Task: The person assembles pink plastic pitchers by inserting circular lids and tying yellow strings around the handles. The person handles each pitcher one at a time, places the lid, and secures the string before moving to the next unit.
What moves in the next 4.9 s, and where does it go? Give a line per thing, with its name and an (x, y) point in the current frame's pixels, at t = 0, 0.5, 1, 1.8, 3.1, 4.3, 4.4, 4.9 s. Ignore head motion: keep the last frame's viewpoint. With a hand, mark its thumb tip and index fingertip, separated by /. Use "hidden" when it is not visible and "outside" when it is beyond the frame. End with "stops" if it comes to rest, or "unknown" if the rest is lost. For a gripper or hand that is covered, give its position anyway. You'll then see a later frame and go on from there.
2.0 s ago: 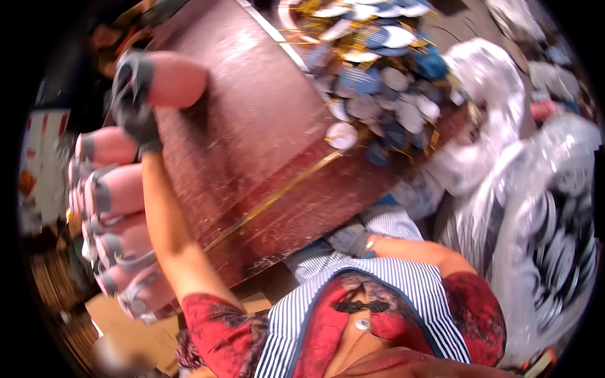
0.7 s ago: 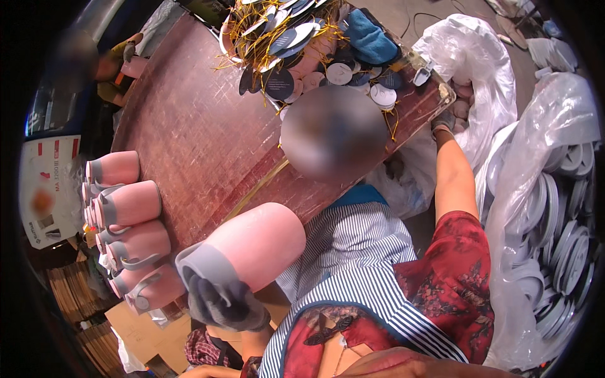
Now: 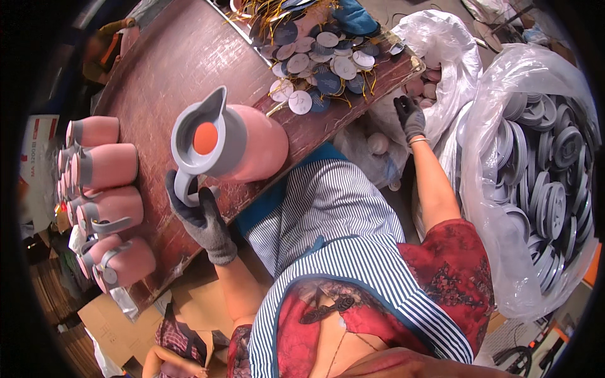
pink pitcher with grey handle: (232, 142) (232, 147) (217, 183) (263, 229) (240, 232) (266, 250) (262, 256) (243, 255)
round pink lid: hidden hidden hidden (363, 176) (291, 176) (216, 195) (208, 224) (192, 222)
left hand: (198, 189)/(172, 174) (187, 201)/(186, 190) (189, 230)/(168, 225) (255, 250)/(230, 240) (293, 229)/(268, 219) (225, 260)/(195, 231) (245, 258)/(216, 227) (225, 225)/(207, 211)
right hand: (396, 101)/(400, 97) (364, 136)/(362, 128) (359, 145)/(365, 137) (365, 209)/(384, 150) (258, 168)/(255, 144) (493, 130)/(525, 107) (510, 158)/(528, 133) (345, 165)/(334, 145)

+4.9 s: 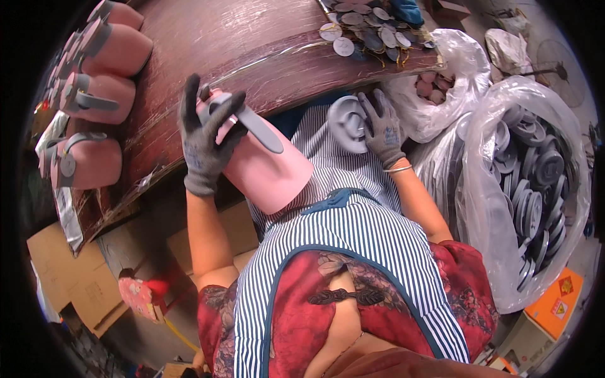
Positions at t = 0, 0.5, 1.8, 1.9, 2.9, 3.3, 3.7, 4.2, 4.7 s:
pink pitcher with grey handle: (257, 156) (241, 157) (277, 131) (288, 131) (290, 125) (288, 118) stops
round pink lid: (210, 100) hidden (230, 79) (255, 77) (267, 78) (266, 71) (266, 71) (266, 71) hidden
round tag with yellow string: hidden hidden hidden hidden (325, 97) (326, 88) (300, 90) (289, 86) hidden
left hand: (241, 123)/(237, 91) (175, 138)/(167, 125) (256, 150)/(274, 121) (271, 132)/(285, 108) (299, 125)/(268, 97) (256, 121)/(264, 119) (248, 95)/(263, 95) (270, 114)/(263, 83) (265, 95)/(294, 42)
right hand: (365, 121)/(362, 99) (357, 140)/(350, 105) (343, 72)/(353, 48) (329, 59)/(345, 34) (321, 107)/(312, 91) (340, 97)/(328, 84) (316, 92)/(310, 55) (305, 100)/(298, 61) (291, 119)/(281, 98)

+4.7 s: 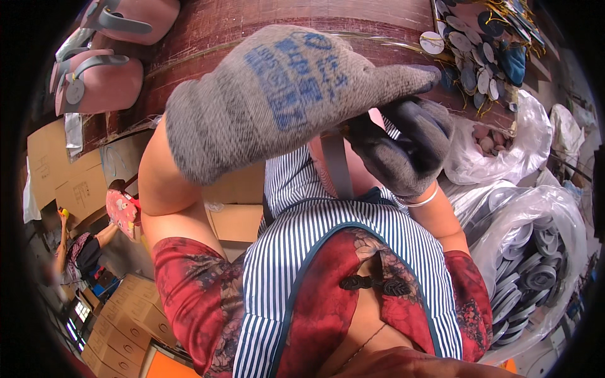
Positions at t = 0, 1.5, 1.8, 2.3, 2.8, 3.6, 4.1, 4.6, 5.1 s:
pink pitcher with grey handle: (342, 161) (287, 126) (136, 57) (111, 69) (103, 56) hidden hidden (100, 61) (100, 61)
round pink lid: hidden (234, 30) (106, 28) (70, 72) hidden hidden hidden hidden hidden
round pink lid: hidden hidden hidden hidden hidden hidden hidden (497, 152) (450, 122)
left hand: (347, 107)/(418, 67) (270, 97)/(268, 76) (139, 42)/(141, 19) (91, 58)/(80, 54) unknown
right hand: (358, 139)/(366, 124) (439, 151)/(435, 124) (410, 134)/(407, 112) (384, 124)/(379, 107) (373, 130)/(370, 108) (474, 149)/(478, 148) (473, 150)/(483, 149) (493, 168)/(509, 161) (454, 141)/(474, 115)

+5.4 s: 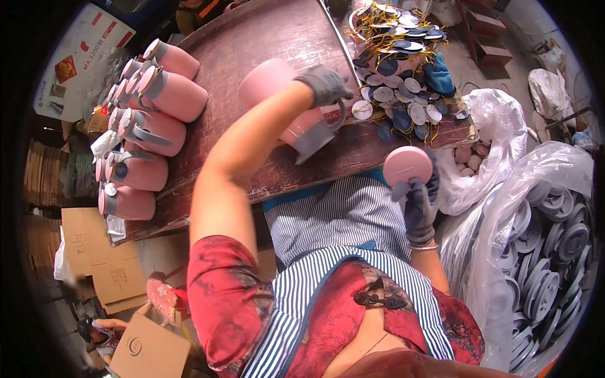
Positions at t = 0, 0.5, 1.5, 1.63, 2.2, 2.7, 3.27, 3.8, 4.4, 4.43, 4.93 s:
pink pitcher with grey handle: (282, 106) (289, 212) (296, 254) (287, 221) (290, 224) (312, 225) (307, 213) (305, 212) (294, 208) stops
round pink lid: (407, 168) (327, 149) (335, 243) (342, 176) (341, 195) (334, 172) (296, 163) (301, 159) (284, 159) stops
round tag with yellow string: hidden hidden hidden hidden hidden hidden (405, 111) (323, 195) (301, 190) (300, 190) (282, 197)
left hand: (333, 98)/(346, 97) (271, 221)/(247, 207) (283, 239)/(271, 218) (304, 227)/(286, 212) (312, 234)/(297, 217) (296, 209)/(288, 195) (283, 211)/(299, 199) (302, 214)/(295, 190) (254, 190)/(275, 189) (255, 191)/(274, 188) (262, 206)/(267, 192)
right hand: (415, 180)/(427, 156) (347, 161)/(341, 120) (333, 278)/(284, 227) (319, 182)/(305, 165) (318, 202)/(311, 158) (348, 151)/(337, 128) (414, 109)/(410, 104) (329, 188)/(329, 181) (312, 187)/(310, 174) (311, 187)/(308, 174) (298, 203)/(289, 189)

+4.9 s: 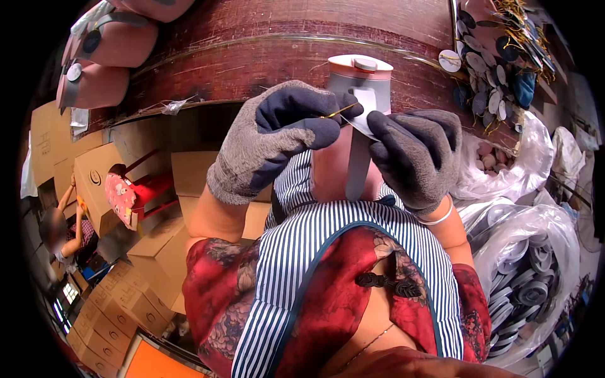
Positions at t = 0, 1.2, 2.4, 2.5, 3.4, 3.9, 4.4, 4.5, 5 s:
pink pitcher with grey handle: (350, 140) (366, 154) (348, 158) (356, 158) (340, 133) (117, 84) (105, 80) stops
round pink lid: (360, 65) (382, 78) hidden hidden hidden hidden hidden hidden hidden
grey plastic base disc: hidden hidden (432, 160) (443, 176) hidden hidden hidden hidden hidden
left hand: (327, 127)/(337, 107) (357, 102)/(372, 81) (259, 105)/(263, 107) (259, 102)/(267, 102) (254, 124)/(237, 93) (102, 65)/(98, 49) unknown
right hand: (376, 141)/(380, 119) (503, 198)/(532, 202) (428, 209)/(443, 155) (424, 234)/(447, 165) (424, 142)/(416, 116) (403, 138)/(378, 119) (401, 121)/(385, 109) (409, 127)/(396, 111) (519, 182)/(519, 170)

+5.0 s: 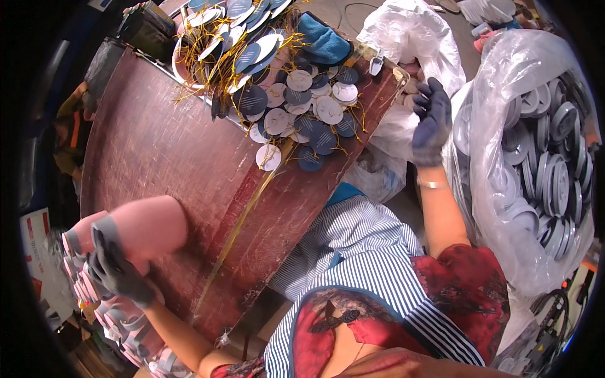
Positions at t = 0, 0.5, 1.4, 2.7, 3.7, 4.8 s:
pink pitcher with grey handle: (140, 232) (206, 255) (290, 285) (305, 292) (313, 288) (304, 291)
round pink lid: hidden hidden (351, 286) (304, 310) hidden (250, 302)
left hand: (110, 241)/(100, 229) (178, 312)/(146, 308) (273, 327)/(238, 312) (282, 318)/(266, 314) (313, 308)/(297, 300) (281, 302)/(276, 302)
right hand: (438, 95)/(426, 83) (392, 89)/(398, 89) (403, 276)/(373, 269) (316, 320)/(267, 293) (319, 282)/(296, 260) (386, 207)/(385, 191)

